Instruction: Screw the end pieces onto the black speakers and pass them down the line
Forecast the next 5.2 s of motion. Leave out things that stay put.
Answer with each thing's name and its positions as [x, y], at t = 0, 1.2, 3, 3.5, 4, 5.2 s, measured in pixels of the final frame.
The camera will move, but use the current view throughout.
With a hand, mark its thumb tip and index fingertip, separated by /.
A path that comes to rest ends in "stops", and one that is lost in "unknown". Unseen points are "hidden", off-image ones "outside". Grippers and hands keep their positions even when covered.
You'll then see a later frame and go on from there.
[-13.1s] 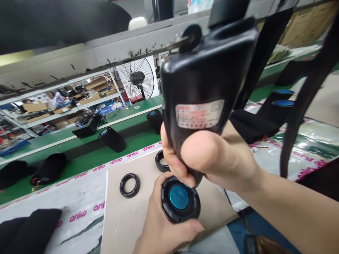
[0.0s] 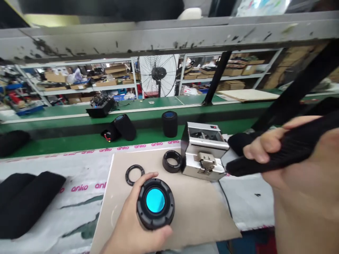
black cylindrical speaker with blue end: [156, 203] [188, 204] [185, 198] [188, 200] [188, 202] [189, 204]
left hand: [166, 225]/[152, 175] [209, 235]/[180, 175] [203, 224]/[178, 173] [206, 230]/[182, 177] [209, 232]/[183, 179] [214, 238]/[187, 179]

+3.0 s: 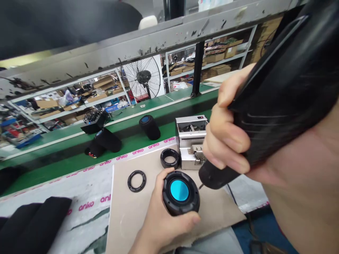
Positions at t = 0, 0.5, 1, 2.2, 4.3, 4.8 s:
black cylindrical speaker with blue end: [109, 140] [109, 140] [109, 140] [109, 140] hidden [65, 144]
left hand: [199, 215]/[172, 171] [200, 220]/[176, 174] [203, 221]/[176, 176] [206, 226]/[180, 175] [95, 130]/[86, 129] [74, 139]/[66, 139]

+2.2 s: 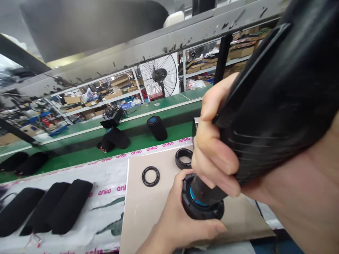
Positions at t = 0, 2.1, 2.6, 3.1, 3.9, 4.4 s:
black electric screwdriver: hidden hidden hidden [191, 176] [147, 173] hidden
black cylindrical speaker with blue end: [119, 137] hidden [94, 135] [112, 206] [117, 219] [103, 224]
left hand: [230, 230]/[199, 175] [114, 125]/[106, 123] [97, 131]/[90, 131] [135, 210]/[114, 190] [146, 228]/[122, 194] [145, 231]/[120, 192]

